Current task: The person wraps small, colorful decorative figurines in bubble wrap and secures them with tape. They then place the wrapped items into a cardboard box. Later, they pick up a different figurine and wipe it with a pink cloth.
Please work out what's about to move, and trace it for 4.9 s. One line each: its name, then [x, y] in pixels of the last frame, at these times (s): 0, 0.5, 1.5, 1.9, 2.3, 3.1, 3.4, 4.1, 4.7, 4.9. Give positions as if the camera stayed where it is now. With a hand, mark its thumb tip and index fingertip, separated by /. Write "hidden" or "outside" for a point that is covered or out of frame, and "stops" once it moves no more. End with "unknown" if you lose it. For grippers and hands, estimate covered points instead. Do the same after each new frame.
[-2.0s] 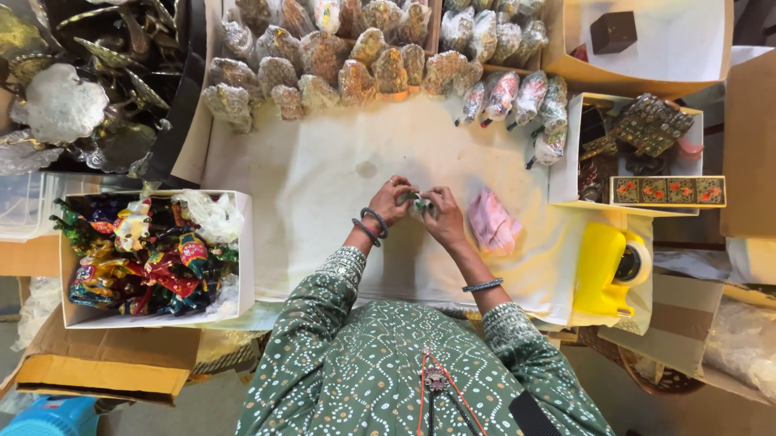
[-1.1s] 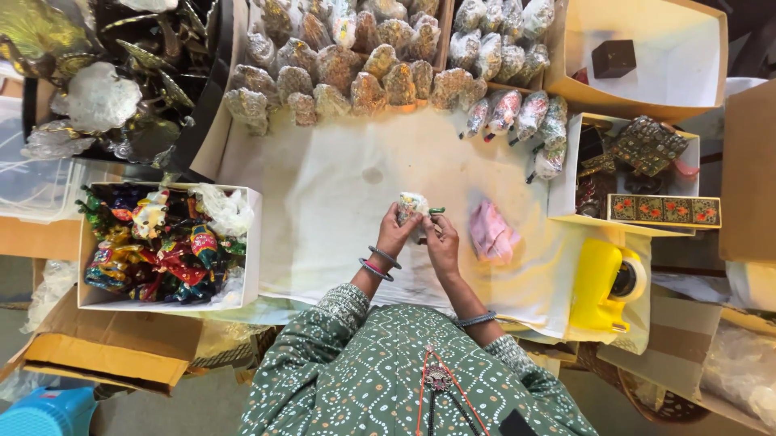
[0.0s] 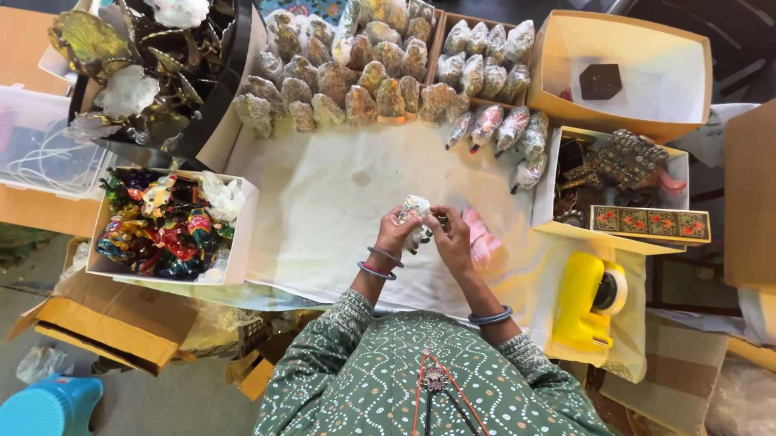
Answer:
green figurine in bubble wrap: [416, 218] [416, 218] [424, 219] [419, 220] [420, 222] [428, 224] [430, 226] stops
left hand: [420, 216]/[419, 208] [420, 213]/[421, 208] [427, 219]/[426, 204] [421, 220]/[422, 207] [425, 222]/[428, 212] [431, 223]/[435, 214] [432, 224]/[435, 221] [426, 220]/[430, 219] [430, 223]/[434, 223] [431, 222]/[436, 222]
right hand: [429, 216]/[430, 211] [426, 239]/[432, 216] [428, 227]/[438, 212] [438, 236]/[435, 206] [434, 231]/[432, 225] [437, 226]/[442, 210] [502, 249]/[507, 240] [628, 340]/[628, 342] [633, 339]/[635, 341] [637, 342]/[636, 343]

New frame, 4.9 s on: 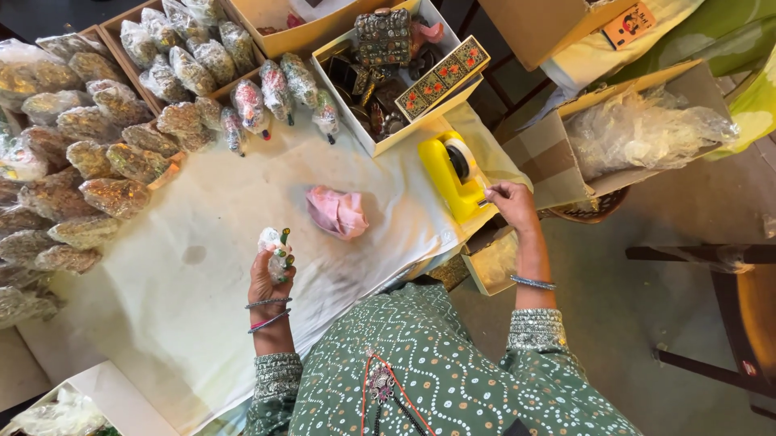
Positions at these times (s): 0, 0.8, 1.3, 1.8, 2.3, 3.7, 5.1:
left hand: [267, 248]/[274, 241] [282, 244]/[282, 235] [289, 249]/[270, 230] [292, 248]/[265, 230] [294, 248]/[270, 229] [270, 248]/[273, 234] [268, 245]/[263, 231]
right hand: [487, 191]/[488, 190] [487, 238]/[494, 235] [311, 241]/[306, 236] [287, 244]/[288, 240] [282, 249]/[288, 241] [287, 247]/[289, 224] [286, 252]/[289, 243]

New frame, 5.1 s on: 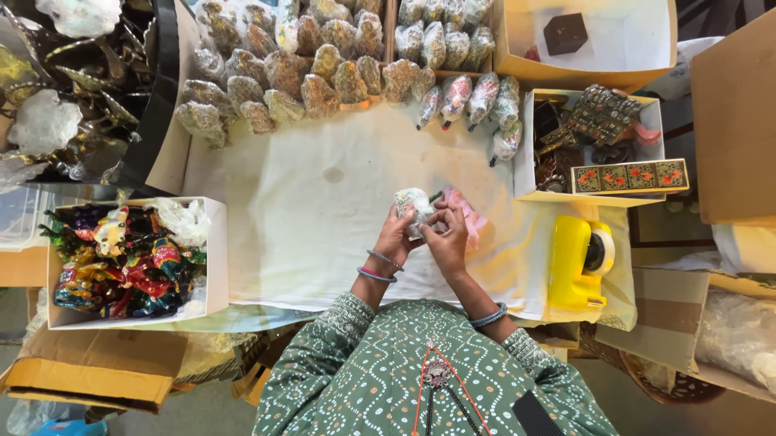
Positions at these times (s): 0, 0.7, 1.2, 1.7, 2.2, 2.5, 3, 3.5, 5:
left hand: [411, 210]/[411, 197] [414, 219]/[418, 207] [414, 216]/[425, 208] [418, 218]/[422, 206] [415, 220]/[413, 200] [416, 220]/[415, 203] [408, 215]/[419, 212] [424, 221]/[429, 216] [418, 212]/[425, 210]
right hand: [421, 225]/[428, 220] [443, 230]/[443, 217] [436, 234]/[429, 221] [420, 239]/[434, 209] [421, 226]/[427, 218] [421, 224]/[433, 210] [445, 219]/[447, 208] [452, 231]/[462, 211] [608, 302]/[606, 307]

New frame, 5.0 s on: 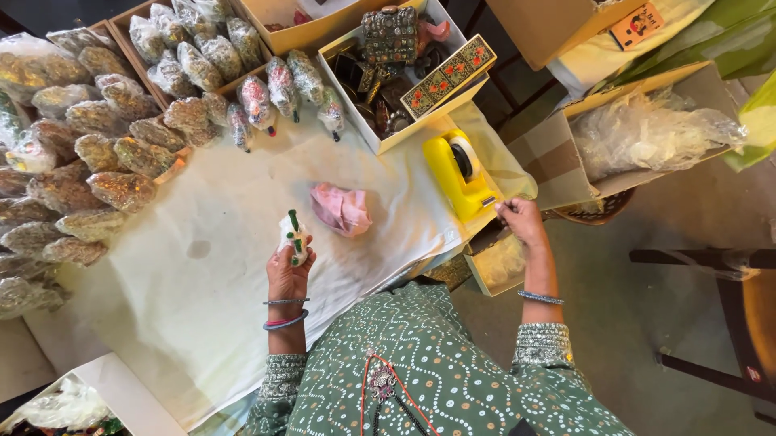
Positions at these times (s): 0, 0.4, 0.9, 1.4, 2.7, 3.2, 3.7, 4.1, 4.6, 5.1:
green figurine in bubble wrap: [292, 239] [302, 238] [312, 239] [313, 241] [308, 242] [291, 235] [296, 241] [294, 236] [289, 234] [296, 230]
left hand: [288, 243]/[296, 233] [297, 241]/[305, 232] [310, 243]/[312, 230] [311, 247]/[318, 234] [303, 246]/[314, 230] [274, 242]/[278, 218] [302, 252]/[282, 228] [291, 256]/[280, 227] [296, 249]/[279, 222] [292, 245]/[279, 219]
right hand: [497, 205]/[497, 209] [503, 208]/[504, 208] [361, 230]/[364, 229] [324, 242]/[322, 241] [311, 245]/[312, 207] [306, 257]/[304, 233] [311, 252]/[310, 239] [311, 245]/[311, 238] [306, 247]/[304, 239] [312, 245]/[311, 236]

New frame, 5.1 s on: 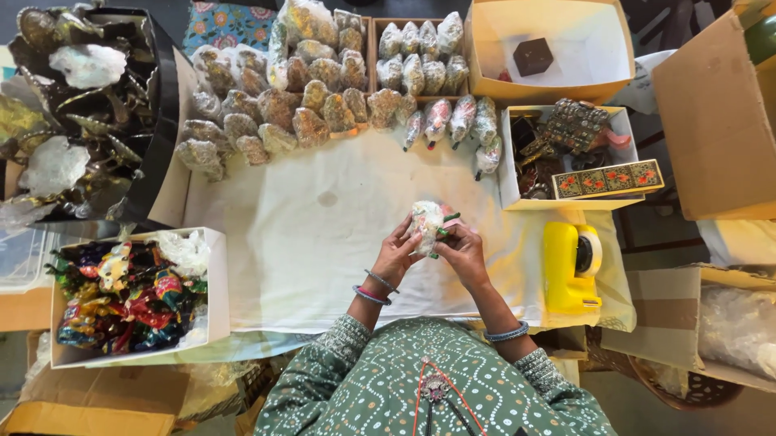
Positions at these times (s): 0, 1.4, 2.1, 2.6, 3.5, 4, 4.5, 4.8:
left hand: [418, 236]/[415, 211] [408, 232]/[411, 218] [410, 232]/[413, 217] [419, 235]/[416, 217] [425, 242]/[410, 216] [422, 241]/[411, 218] [418, 237]/[416, 222] [417, 235]/[430, 238]
right hand: [433, 245]/[437, 238] [590, 286]/[591, 285] [586, 307]/[586, 311] [558, 298]/[556, 303] [431, 242]/[439, 242] [435, 244]/[445, 235] [435, 247]/[451, 243] [424, 244]/[446, 234]

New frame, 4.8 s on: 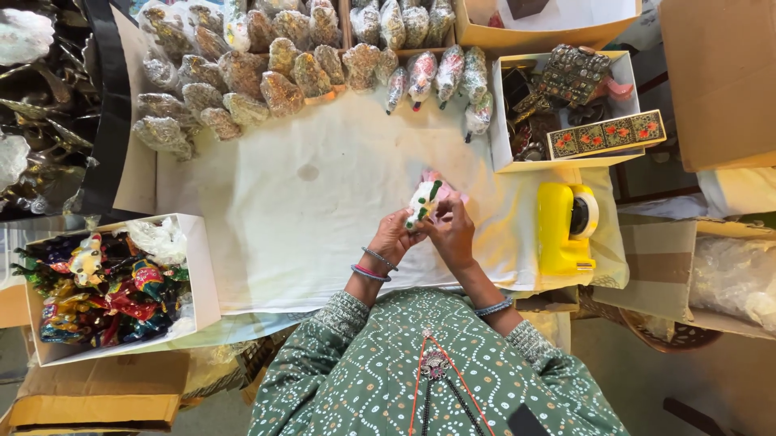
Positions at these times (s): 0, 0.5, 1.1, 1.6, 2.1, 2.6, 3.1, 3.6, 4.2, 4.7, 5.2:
green figurine in bubble wrap: [423, 203] [403, 201] [409, 206] [413, 205] [407, 206] [410, 202] [390, 205] [363, 198] [363, 191] [367, 188] [380, 190]
left hand: [408, 208]/[422, 210] [388, 201]/[409, 206] [388, 202]/[417, 207] [394, 202]/[416, 212] [388, 205]/[414, 211] [375, 207]/[367, 193] [378, 223]/[368, 195] [360, 219]/[348, 190] [359, 204]/[353, 187] [347, 217]/[341, 200] [327, 219]/[333, 214]
right hand: [415, 219]/[439, 207] [447, 197]/[449, 184] [397, 221]/[421, 181] [422, 205]/[429, 177] [431, 201]/[425, 185] [408, 214]/[412, 194] [398, 217]/[385, 181] [374, 206]/[357, 181] [387, 203]/[398, 188] [344, 200]/[390, 170] [366, 206]/[390, 178]

